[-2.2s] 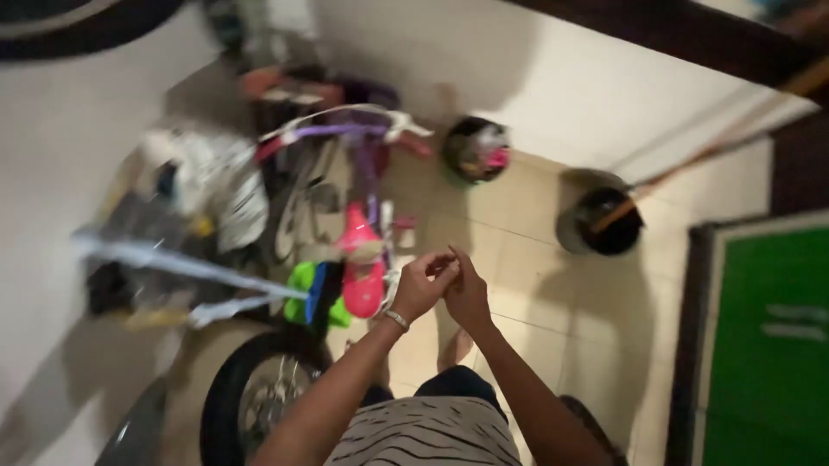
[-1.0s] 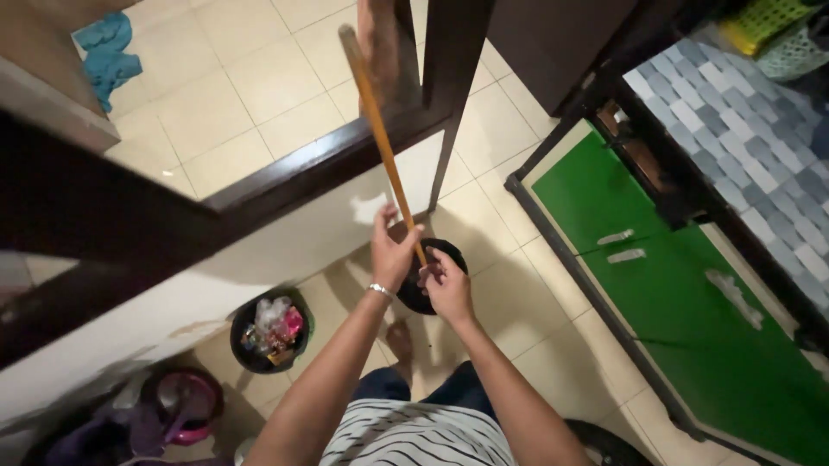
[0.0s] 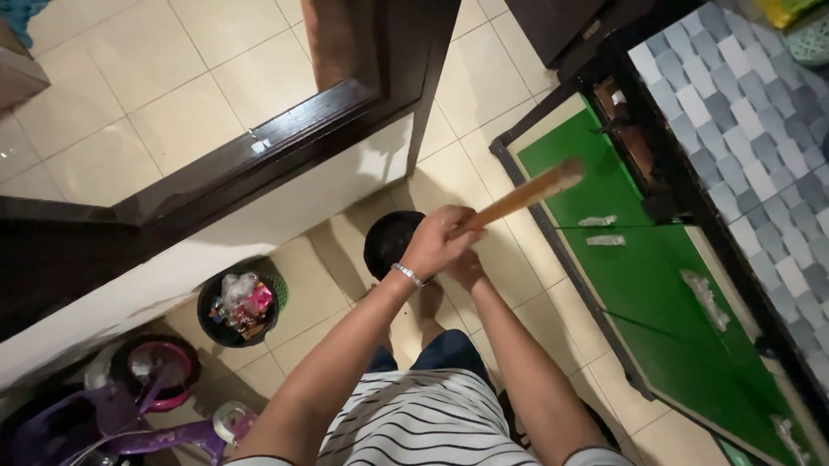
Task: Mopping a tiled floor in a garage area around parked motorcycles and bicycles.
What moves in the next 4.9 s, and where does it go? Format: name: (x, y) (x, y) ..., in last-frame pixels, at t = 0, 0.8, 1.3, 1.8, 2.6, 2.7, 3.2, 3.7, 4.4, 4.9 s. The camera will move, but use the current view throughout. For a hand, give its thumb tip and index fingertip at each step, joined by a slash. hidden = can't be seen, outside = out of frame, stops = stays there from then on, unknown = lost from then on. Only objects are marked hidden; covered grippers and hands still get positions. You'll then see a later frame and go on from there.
string mop with wooden handle and red clamp: (469, 225) (486, 313) (461, 315) (418, 286) (422, 315) (423, 320) (424, 321) (427, 304) (425, 290) (413, 292)
left hand: (482, 233)/(479, 213) (443, 283)/(440, 269) (413, 294)/(410, 288) (417, 292)/(418, 289) (424, 300)/(423, 305) (427, 304)/(426, 310) (430, 316)/(426, 322) (413, 289)/(410, 293) (406, 270)/(408, 273) (392, 283)/(409, 300)
right hand: (432, 253)/(443, 247) (445, 302)/(450, 298) (434, 291)/(433, 294) (434, 314)/(433, 320) (437, 341)/(446, 336) (438, 317)/(448, 314) (399, 277)/(401, 278) (404, 283)/(410, 273) (407, 272)/(406, 270) (426, 319)/(428, 299)

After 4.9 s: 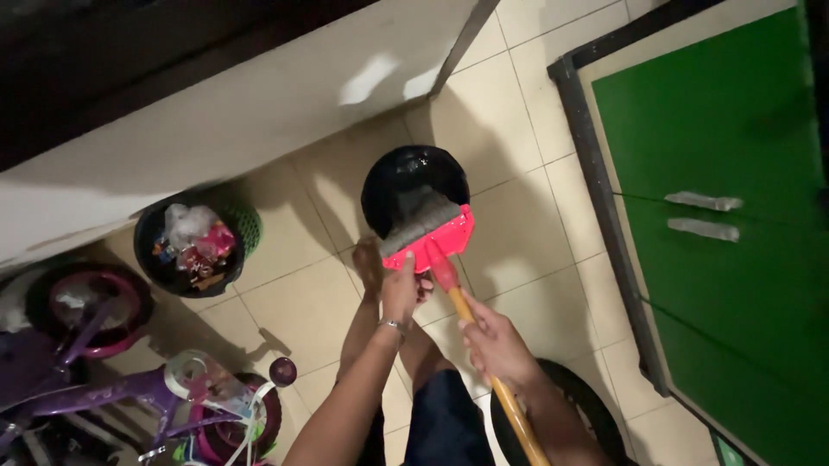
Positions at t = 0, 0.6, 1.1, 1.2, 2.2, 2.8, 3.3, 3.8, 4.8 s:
string mop with wooden handle and red clamp: (462, 308) (457, 290) (451, 292) (455, 299) (470, 354) (463, 366) (477, 359) (458, 361) (480, 350)
left hand: (409, 252)/(432, 279) (411, 227)/(414, 241) (413, 238)/(414, 241) (422, 237)/(428, 246) (466, 320)/(480, 345) (425, 342)/(439, 344) (414, 222)/(470, 213) (455, 235)/(445, 235) (446, 218)/(447, 212)
right hand: (462, 325)/(463, 289) (428, 232)/(430, 231) (419, 231)/(422, 229) (425, 239)/(424, 237) (466, 230)/(417, 238) (431, 258)/(448, 229) (432, 271)/(450, 229) (435, 281)/(447, 250) (439, 267)/(461, 243)

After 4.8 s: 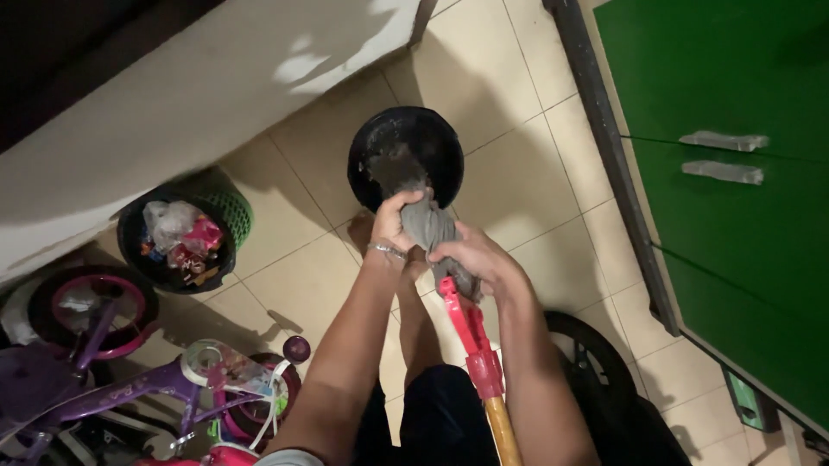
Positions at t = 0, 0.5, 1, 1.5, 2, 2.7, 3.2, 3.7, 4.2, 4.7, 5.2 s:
string mop with wooden handle and red clamp: (471, 334) (448, 350) (451, 348) (456, 349) (501, 341) (529, 442) outside outside outside outside outside
left hand: (428, 194)/(430, 186) (441, 217)/(426, 207) (435, 201)/(431, 179) (441, 178)/(435, 192) (490, 200)/(462, 237) (561, 348)/(543, 317) outside/(515, 454) outside outside outside outside
right hand: (415, 263)/(441, 227) (423, 264)/(439, 243) (428, 262)/(441, 246) (436, 262)/(444, 246) (483, 242)/(508, 217) outside/(558, 449) outside outside outside outside outside

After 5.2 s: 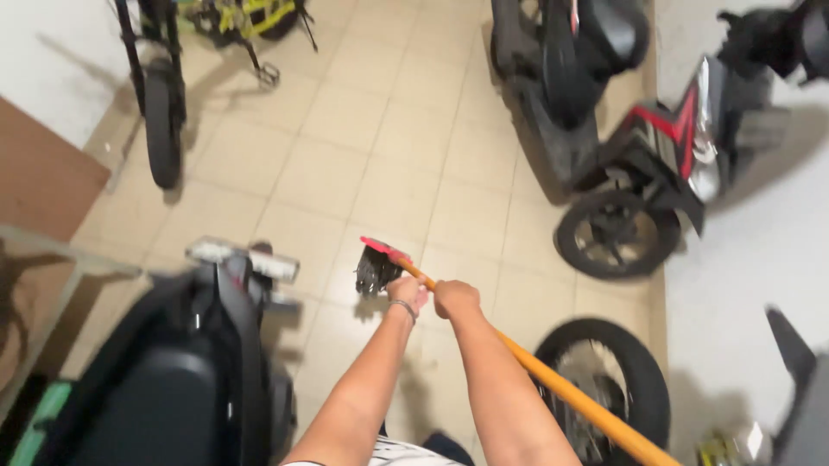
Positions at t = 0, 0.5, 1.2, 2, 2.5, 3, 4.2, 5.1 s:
string mop with wooden handle and red clamp: (499, 339) (485, 137) outside outside outside outside outside outside
left hand: (424, 271)/(416, 271) (432, 100)/(427, 105) outside outside outside outside outside outside
right hand: (439, 299)/(438, 287) (437, 73)/(436, 75) outside outside outside outside outside outside

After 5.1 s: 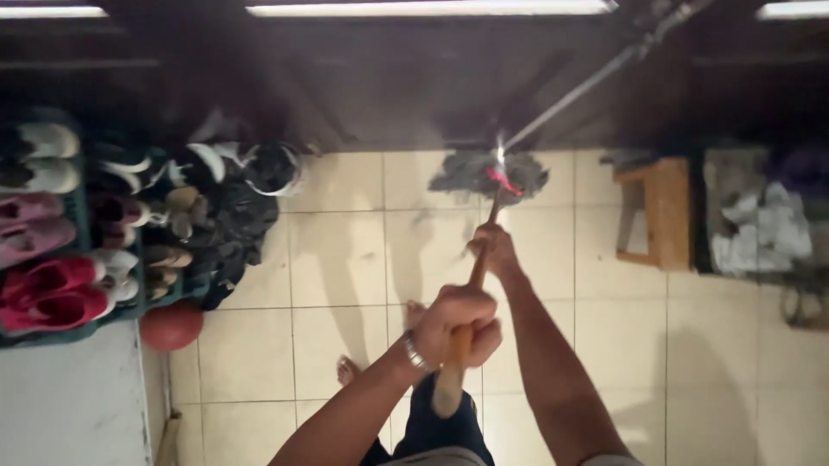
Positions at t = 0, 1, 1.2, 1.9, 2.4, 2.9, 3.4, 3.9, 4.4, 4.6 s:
string mop with wooden handle and red clamp: (483, 252) (638, 273) (689, 282) (678, 359) (718, 407) (533, 440) outside outside outside outside
left hand: (483, 324)/(455, 331) (746, 361)/(727, 366) (779, 362)/(779, 363) outside outside outside outside outside outside outside
right hand: (471, 246)/(479, 248) (574, 253)/(584, 260) (621, 259)/(629, 265) (601, 322)/(610, 333) (618, 347)/(628, 362) (489, 375)/(504, 384) (310, 433)/(319, 432) outside outside outside

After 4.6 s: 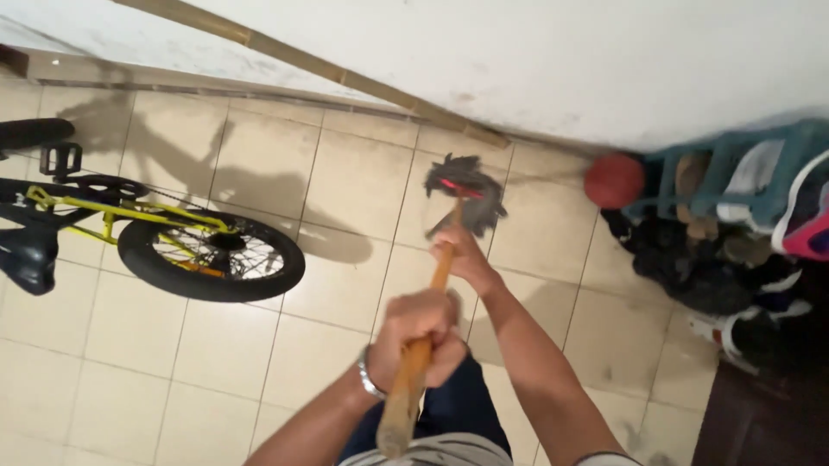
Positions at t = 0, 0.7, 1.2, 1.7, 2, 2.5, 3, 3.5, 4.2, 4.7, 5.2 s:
string mop with wooden handle and red clamp: (444, 261) (239, 208) (57, 173) outside outside (30, 86) (278, 114) (542, 181) (314, 264) (388, 332) outside
left hand: (448, 325)/(422, 343) (224, 230)/(195, 253) outside outside outside outside (210, 62)/(193, 85) (601, 177)/(588, 184) (307, 341)/(288, 344) (362, 428)/(327, 447) outside
right hand: (432, 245)/(451, 252) (280, 224)/(285, 216) (142, 195)/(145, 191) (41, 123)/(39, 121) (4, 108)/outside (93, 116)/(113, 112) (317, 145)/(319, 144) (517, 200)/(518, 203) (331, 261)/(339, 261) (394, 308)/(404, 313) (538, 403)/(544, 403)

